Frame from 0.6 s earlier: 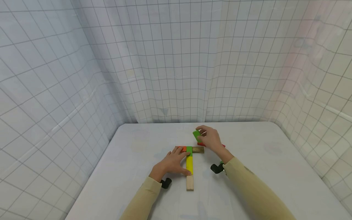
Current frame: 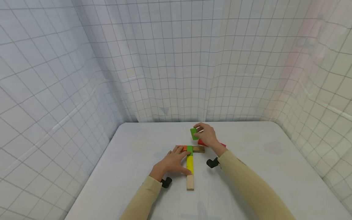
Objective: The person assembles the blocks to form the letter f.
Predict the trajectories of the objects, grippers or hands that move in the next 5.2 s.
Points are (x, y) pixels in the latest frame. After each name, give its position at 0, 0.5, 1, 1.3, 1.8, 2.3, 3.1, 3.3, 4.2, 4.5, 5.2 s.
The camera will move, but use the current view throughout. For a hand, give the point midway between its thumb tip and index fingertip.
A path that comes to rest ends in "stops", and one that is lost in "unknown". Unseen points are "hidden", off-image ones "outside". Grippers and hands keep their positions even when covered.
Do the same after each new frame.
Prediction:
long green block: (194, 134) (191, 137) (190, 140) stops
right hand: (188, 131) (186, 134) (184, 136) (184, 138) (184, 139) (184, 139) (190, 134) (192, 135) (198, 141) stops

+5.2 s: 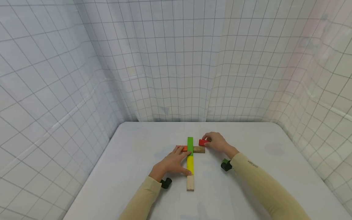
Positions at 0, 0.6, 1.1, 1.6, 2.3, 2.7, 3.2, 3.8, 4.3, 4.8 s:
red rectangular block: (204, 142) (203, 140) (203, 139) (201, 137) (199, 131) (197, 132) (195, 133) stops
right hand: (198, 142) (197, 139) (197, 137) (196, 135) (194, 128) (192, 129) (191, 131) (189, 131) (189, 131) (191, 129)

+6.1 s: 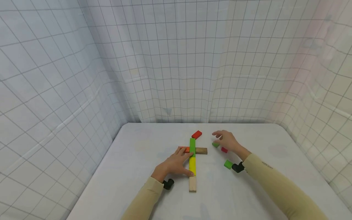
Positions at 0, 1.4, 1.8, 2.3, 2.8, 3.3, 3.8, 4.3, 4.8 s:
small green square block: (216, 144) (215, 143) (216, 143) (215, 143) (213, 140) (210, 135) (208, 132) (205, 131) (204, 132)
right hand: (208, 138) (208, 144) (208, 144) (208, 143) (207, 140) (204, 135) (202, 132) (200, 132) (199, 132)

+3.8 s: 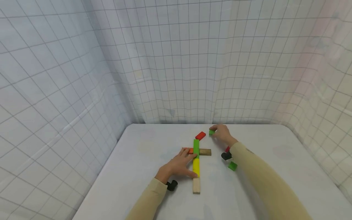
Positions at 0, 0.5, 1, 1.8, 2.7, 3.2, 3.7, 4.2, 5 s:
right hand: (206, 133) (204, 133) (202, 133) (202, 132) (213, 132) (219, 137) (225, 142) (223, 146) (222, 149)

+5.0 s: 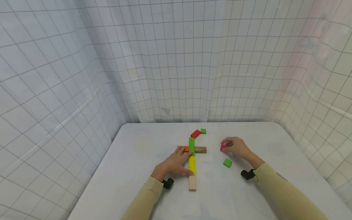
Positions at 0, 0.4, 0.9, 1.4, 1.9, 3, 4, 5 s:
small pink square block: (223, 147) (222, 146) (219, 141) (214, 136) (212, 134) stops
right hand: (217, 147) (216, 144) (213, 140) (208, 135) (206, 133) (204, 132) (205, 131) (211, 132)

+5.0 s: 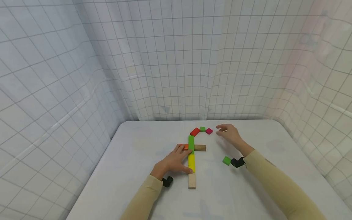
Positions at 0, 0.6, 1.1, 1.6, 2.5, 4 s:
small green square block: (227, 161) (227, 161) (227, 161) (227, 160) (226, 160) (219, 140)
right hand: (210, 130) (215, 139) (218, 151) (218, 158) (219, 159) (213, 139)

